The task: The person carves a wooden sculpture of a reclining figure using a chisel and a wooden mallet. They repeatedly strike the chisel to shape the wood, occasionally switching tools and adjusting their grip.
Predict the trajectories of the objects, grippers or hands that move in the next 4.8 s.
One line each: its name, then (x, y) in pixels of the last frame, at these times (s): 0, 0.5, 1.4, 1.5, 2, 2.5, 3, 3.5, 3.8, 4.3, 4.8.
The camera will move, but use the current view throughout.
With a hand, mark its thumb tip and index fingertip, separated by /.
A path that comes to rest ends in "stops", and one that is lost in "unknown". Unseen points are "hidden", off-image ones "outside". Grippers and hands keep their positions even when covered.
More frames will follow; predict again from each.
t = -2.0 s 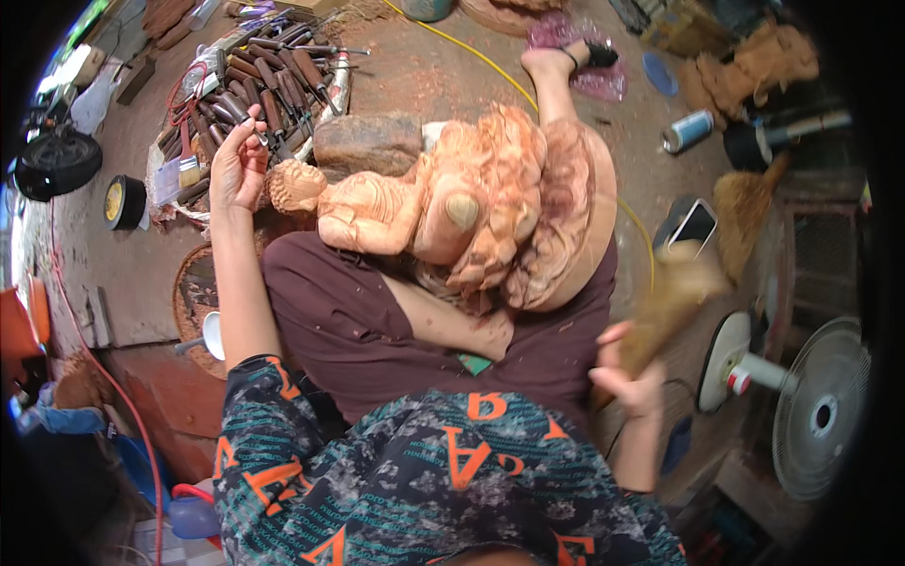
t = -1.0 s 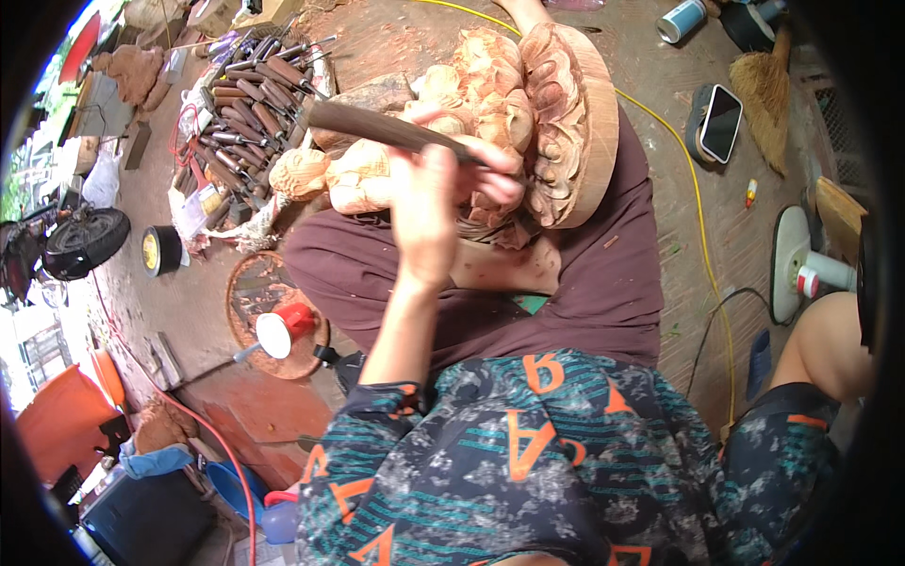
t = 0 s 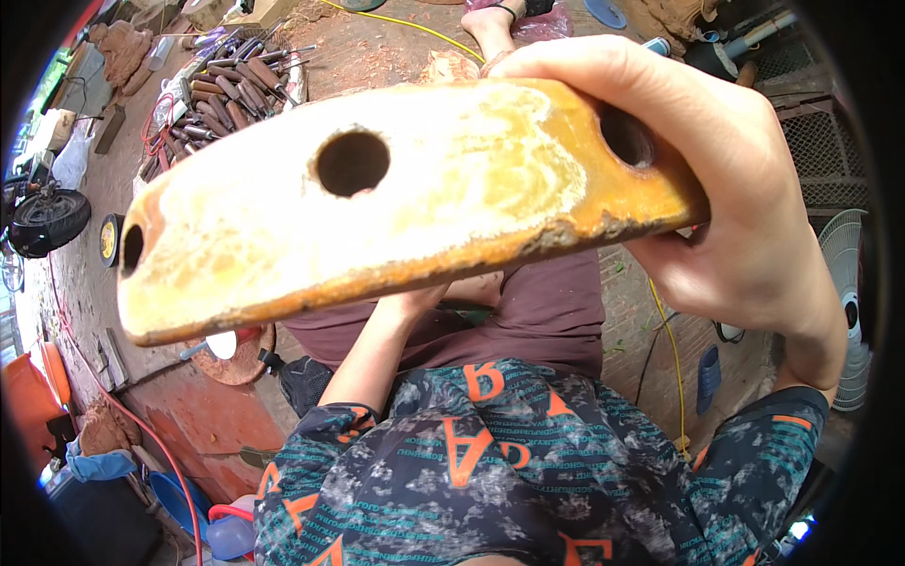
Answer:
flat yellowish wooden mallet with holes: (467, 184) (574, 247) (521, 257) (500, 275) (597, 220) (515, 309) (568, 285) (565, 183) stops
left hand: (455, 234)/(453, 208) (479, 229)/(480, 204) (460, 254)/(454, 225) (466, 257)/(461, 228) (509, 256)/(507, 222) (539, 253)/(537, 214) (506, 242)/(503, 210) (240, 104)/(216, 108) (254, 121)/(242, 111) (261, 117)/(260, 118) (266, 121)/(261, 123)
right hand: (611, 177)/(524, 70) (642, 233)/(598, 117) (610, 227)/(545, 126) (573, 258)/(504, 137) (602, 204)/(523, 169) (597, 214)/(520, 168) (616, 217)/(579, 184) (545, 231)/(547, 191) (542, 219)/(548, 186) stops

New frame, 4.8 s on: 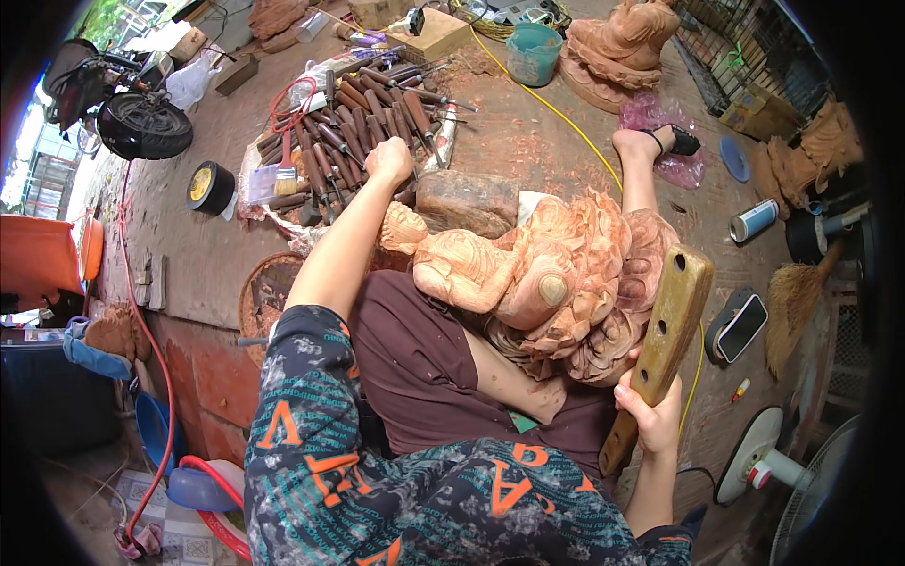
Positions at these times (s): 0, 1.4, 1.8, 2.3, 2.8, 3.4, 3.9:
flat yellowish wooden mallet with holes: (658, 361) (591, 440) (555, 469) (545, 498) (588, 504) (615, 444) (584, 471)
left hand: (402, 157)/(396, 155) (543, 408)/(527, 379) (521, 398)/(526, 380) (541, 389)/(547, 368) (573, 408)/(582, 395) (560, 387)/(563, 374) (558, 386)/(560, 369)
right hand: (619, 388)/(634, 353) (648, 443)/(648, 396) (591, 455)/(567, 429) (597, 453)/(585, 438) (621, 472)/(610, 470) (700, 427)/(678, 407) (681, 439)/(632, 417)

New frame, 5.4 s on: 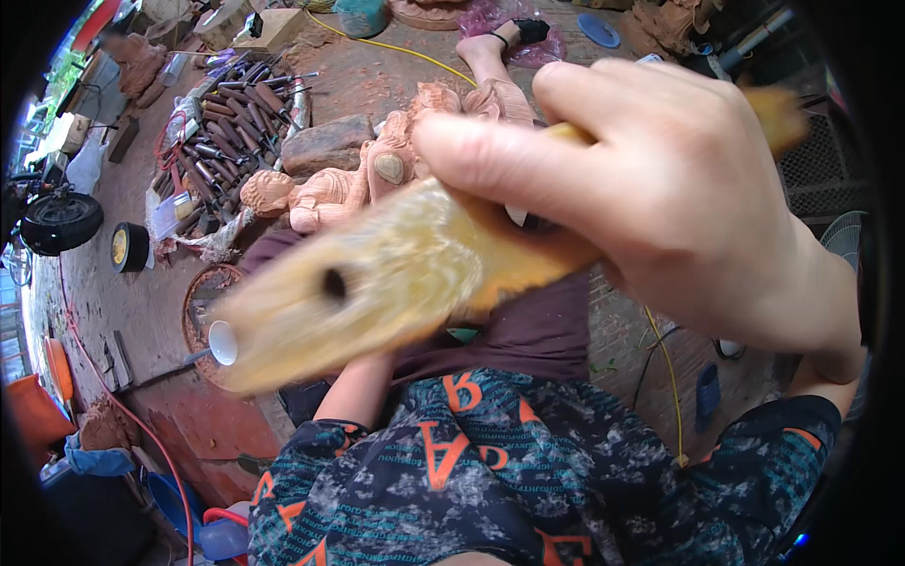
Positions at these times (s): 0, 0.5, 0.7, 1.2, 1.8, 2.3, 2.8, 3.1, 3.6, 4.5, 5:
flat yellowish wooden mallet with holes: (481, 241) (498, 175) (471, 104) (512, 179) (559, 210) (553, 220) (482, 125) (493, 112) (476, 125) (655, 177) (598, 198)
chisel with brown wooden handle: hidden hidden (358, 231) hidden hidden hidden (411, 225) (401, 224) (388, 239) (417, 239) (439, 240)
left hand: (440, 240)/(424, 215) (452, 220)/(432, 194) (415, 217)/(380, 191) (428, 218)/(412, 197) (498, 220)/(481, 188) (485, 225)/(467, 184) (466, 216)/(446, 188) (448, 209)/(413, 190) (436, 218)/(400, 190) (429, 192)/(413, 163) (494, 225)/(474, 201)
right hand: (544, 192)/(438, 145) (567, 165)/(492, 86) (558, 175)/(505, 57) (550, 158)/(495, 110) (618, 172)/(535, 114) (574, 227)/(544, 134) (580, 138)/(527, 71) (613, 140)/(560, 73) (580, 166)/(545, 79) (556, 192)/(519, 128) (609, 196)/(576, 156)

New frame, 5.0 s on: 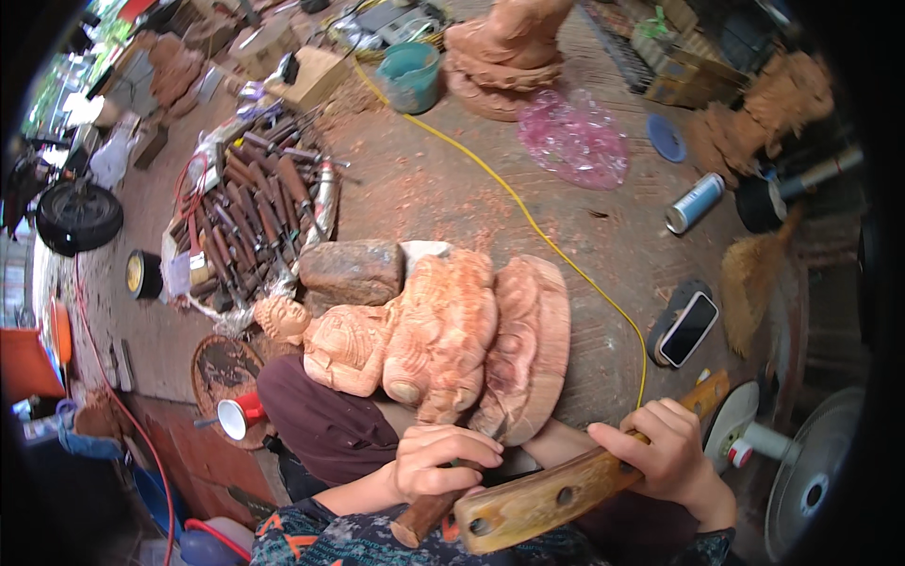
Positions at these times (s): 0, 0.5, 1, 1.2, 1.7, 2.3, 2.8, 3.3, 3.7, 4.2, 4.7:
flat yellowish wooden mallet with holes: (594, 474) (543, 361) (534, 357) (514, 357) (511, 349) (519, 364) (512, 379) (541, 361) (552, 342) (634, 331) (595, 399)
chisel with brown wooden handle: (436, 502) (418, 531) (229, 245) hidden hidden hidden hidden hidden hidden hidden hidden
small brown piece of wood: hidden hidden hidden hidden hidden (241, 156) (460, 222) (493, 207) hidden hidden hidden
left hand: (488, 490)/(476, 471) (472, 509)/(457, 496) (239, 253)/(224, 227) (249, 243)/(243, 225) (450, 418)/(435, 389) (182, 109)/(174, 101) (469, 219)/(447, 201) (488, 232)/(506, 207) (404, 209)/(404, 181) (240, 222)/(216, 220) (269, 370)/(276, 305)
right hand: (609, 460)/(593, 432) (557, 406)/(553, 355) (555, 399)/(552, 355) (548, 397)/(541, 355) (545, 398)/(544, 353) (544, 405)/(547, 362) (552, 408)/(546, 364) (548, 406)/(550, 362) (553, 403)/(555, 351) (619, 435)/(650, 360) (588, 480)/(625, 425)

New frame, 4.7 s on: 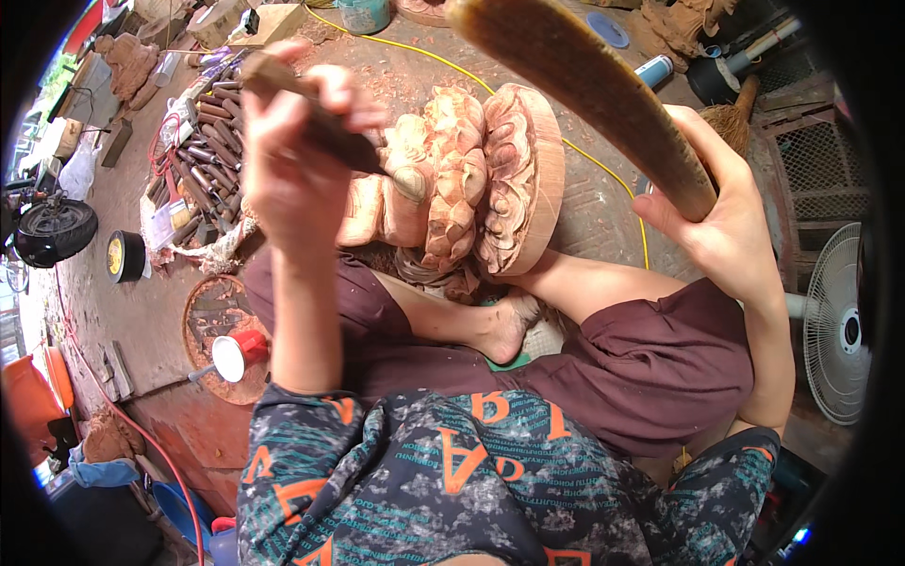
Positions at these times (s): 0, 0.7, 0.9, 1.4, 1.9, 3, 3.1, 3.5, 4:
flat yellowish wooden mallet with holes: (601, 92) (562, 133) (554, 140) (476, 8) (476, 76) (610, 148) (568, 119) (550, 83) (553, 15)
wide chisel with wooden handle: (328, 130) (386, 211) (391, 214) (440, 262) (428, 250) (397, 198) (396, 197) (386, 180) (430, 166)
left hand: (278, 100)/(294, 48) (405, 200)/(435, 177) (405, 195)/(436, 185) (480, 228)/(479, 221) (464, 212)/(462, 206) (521, 171)/(513, 140) (525, 173)/(519, 139) (420, 134)/(433, 146) (485, 129)/(481, 150)
right hand: (640, 207)/(642, 115) (637, 227)/(628, 137) (633, 231)/(621, 140) (632, 136)/(616, 10) (635, 178)/(623, 57) (712, 138)/(653, 63) (708, 138)/(652, 57) (672, 150)/(623, 60) (642, 125)/(605, 11)

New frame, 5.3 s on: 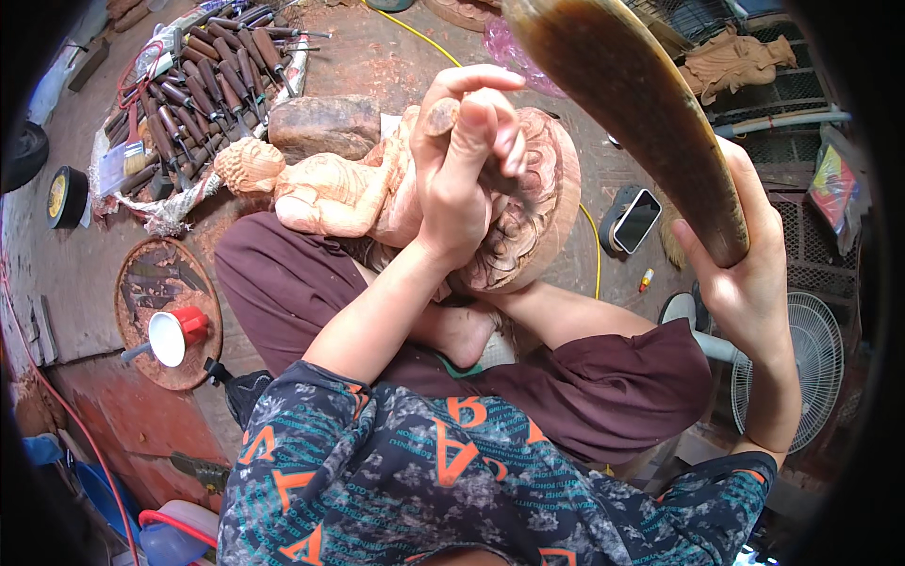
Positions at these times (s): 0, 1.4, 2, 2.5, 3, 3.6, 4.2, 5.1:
flat yellowish wooden mallet with holes: (658, 113) (651, 201) (756, 244) (769, 276) (778, 285) (768, 265) (759, 257) (748, 223)
wide chisel with wooden handle: (460, 134) (502, 197) (652, 254) (656, 251) (641, 229) (650, 242) (649, 236) (638, 214)
left hand: (470, 106)/(504, 101) (558, 196)/(543, 156) (690, 292)/(716, 242) (687, 281)/(704, 223) (689, 266)/(690, 203) (696, 286)/(707, 226) (697, 276)/(699, 215) (697, 239)/(684, 180)
right hand: (687, 224)/(686, 140) (695, 255)/(694, 193) (712, 261)/(732, 227) (723, 266)/(755, 234) (730, 266)/(762, 236) (715, 270)/(744, 235) (729, 270)/(761, 241) (729, 256)/(754, 226)

